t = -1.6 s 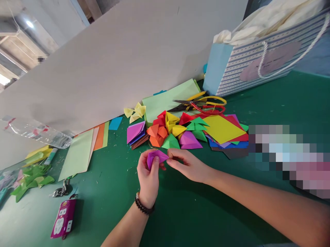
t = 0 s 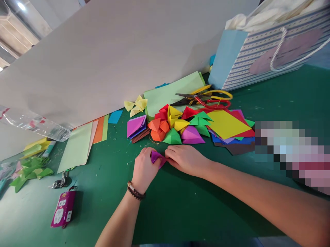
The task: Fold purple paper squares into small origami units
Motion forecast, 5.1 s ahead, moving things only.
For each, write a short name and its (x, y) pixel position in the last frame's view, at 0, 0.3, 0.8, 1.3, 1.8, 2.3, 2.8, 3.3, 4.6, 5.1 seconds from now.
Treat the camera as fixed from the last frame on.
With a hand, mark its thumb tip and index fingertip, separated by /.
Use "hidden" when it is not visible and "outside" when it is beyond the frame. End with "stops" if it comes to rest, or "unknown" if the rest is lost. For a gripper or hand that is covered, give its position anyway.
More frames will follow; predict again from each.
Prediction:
folded purple origami unit: (158, 158) (157, 158) (159, 160) (159, 159) (159, 159) (158, 159) (160, 160) (168, 156) (169, 154) (174, 154)
left hand: (157, 159)/(158, 156) (156, 159)/(155, 161) (157, 159)/(155, 161) (157, 159)/(155, 160) (156, 160)/(156, 160) (156, 159)/(155, 161) (158, 156)/(157, 158) (165, 152)/(165, 148) (160, 152)/(163, 154) (172, 159)/(167, 146)
right hand: (168, 157)/(169, 160) (167, 161)/(166, 164) (166, 158)/(168, 161) (168, 156)/(171, 160) (169, 157)/(170, 160) (167, 161)/(169, 164) (167, 149)/(167, 150) (167, 149)/(170, 155) (169, 149)/(170, 151) (174, 149)/(173, 150)

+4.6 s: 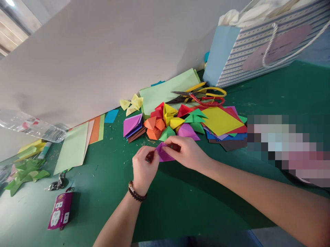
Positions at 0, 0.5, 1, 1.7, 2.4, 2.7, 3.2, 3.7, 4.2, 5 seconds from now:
folded purple origami unit: (164, 153) (170, 152) (160, 147) (177, 124) (187, 130) (182, 131) (186, 133) stops
purple paper square: (133, 123) (133, 123) (133, 123) (133, 123) (133, 123) (131, 126) (148, 170) (162, 173) (165, 168) (167, 169)
left hand: (155, 151)/(158, 153) (167, 158)/(162, 145) (158, 153)/(151, 141) (146, 146)/(146, 138) (129, 138)/(128, 132) (126, 130)/(129, 130) (138, 194)/(146, 186) (155, 195)/(166, 194) (160, 188)/(159, 189) (170, 199)/(163, 190)
right hand: (163, 148)/(165, 149) (169, 148)/(167, 149) (165, 144)/(160, 134) (177, 132)/(173, 121) (179, 129)/(176, 127) (175, 138)/(168, 137) (166, 178)/(157, 179) (167, 177)/(172, 178) (157, 161)/(164, 162) (156, 162)/(158, 162)

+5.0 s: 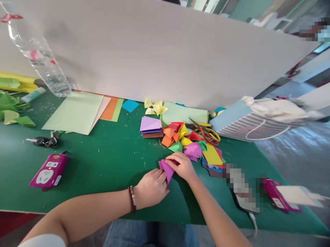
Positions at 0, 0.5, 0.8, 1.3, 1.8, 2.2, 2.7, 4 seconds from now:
left hand: (169, 192)/(164, 183) (167, 188)/(163, 184) (166, 185)/(165, 182) (167, 189)/(166, 180) (168, 186)/(167, 176) (167, 183)/(164, 178) (165, 178)/(163, 176) (163, 175)/(161, 176)

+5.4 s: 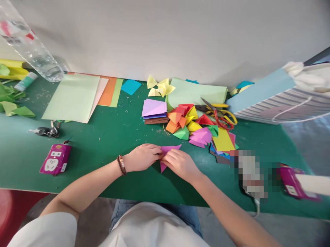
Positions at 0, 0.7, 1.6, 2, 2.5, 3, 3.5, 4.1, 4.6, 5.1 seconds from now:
left hand: (158, 160)/(164, 160) (159, 162)/(164, 158) (159, 159)/(162, 154) (158, 157)/(162, 154) (161, 162)/(161, 156) (158, 157)/(162, 156) (158, 157)/(161, 156) (164, 165)/(163, 159) (163, 164)/(164, 159) (159, 161)/(161, 161)
right hand: (163, 159)/(163, 162) (164, 166)/(165, 168) (168, 164)/(162, 164) (165, 167)/(157, 166) (162, 160)/(163, 162) (158, 164)/(160, 165) (162, 169)/(163, 170) (175, 145)/(175, 141) (174, 144)/(175, 143) (177, 148)/(178, 152)

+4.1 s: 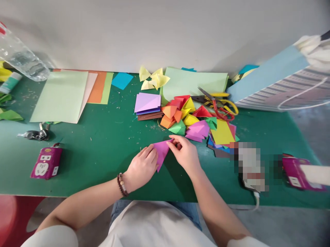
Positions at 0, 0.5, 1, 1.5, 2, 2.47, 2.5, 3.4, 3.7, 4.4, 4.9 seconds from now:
left hand: (158, 163)/(158, 157) (157, 163)/(158, 156) (152, 159)/(155, 159) (154, 160)/(157, 155) (155, 159)/(158, 152) (156, 158)/(159, 152) (156, 158)/(159, 152) (156, 159)/(158, 153) (157, 158)/(158, 155) (153, 157)/(156, 156) (152, 157)/(156, 155)
right hand: (169, 142)/(169, 137) (168, 141)/(170, 139) (171, 145)/(173, 149) (169, 144)/(173, 148) (171, 161)/(166, 159) (170, 160)/(166, 158) (171, 159)/(167, 157) (182, 146)/(180, 142) (176, 145)/(175, 148) (162, 157)/(162, 163) (149, 172)/(149, 177)

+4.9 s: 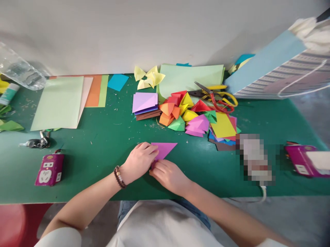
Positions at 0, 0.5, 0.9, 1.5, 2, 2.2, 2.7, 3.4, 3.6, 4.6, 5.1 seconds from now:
purple paper square: (162, 150) (162, 150) (162, 150) (162, 150) (161, 151) (161, 151) (162, 151) (156, 158) (162, 150) (155, 151) (160, 154)
left hand: (153, 157)/(157, 154) (156, 166)/(159, 153) (157, 166)/(160, 153) (156, 166)/(159, 154) (157, 163)/(158, 154) (155, 157)/(159, 154) (154, 157)/(159, 155) (144, 143)/(154, 136) (148, 144)/(153, 137) (153, 148)/(154, 150) (148, 154)/(154, 141)
right hand: (152, 172)/(152, 177) (167, 164)/(165, 164) (166, 160)/(164, 161) (179, 141)/(179, 142) (172, 145)/(173, 148) (167, 152)/(167, 156) (156, 169)/(157, 174) (160, 165)/(156, 153) (167, 150)/(166, 154) (150, 165)/(156, 143) (176, 151)/(178, 135)

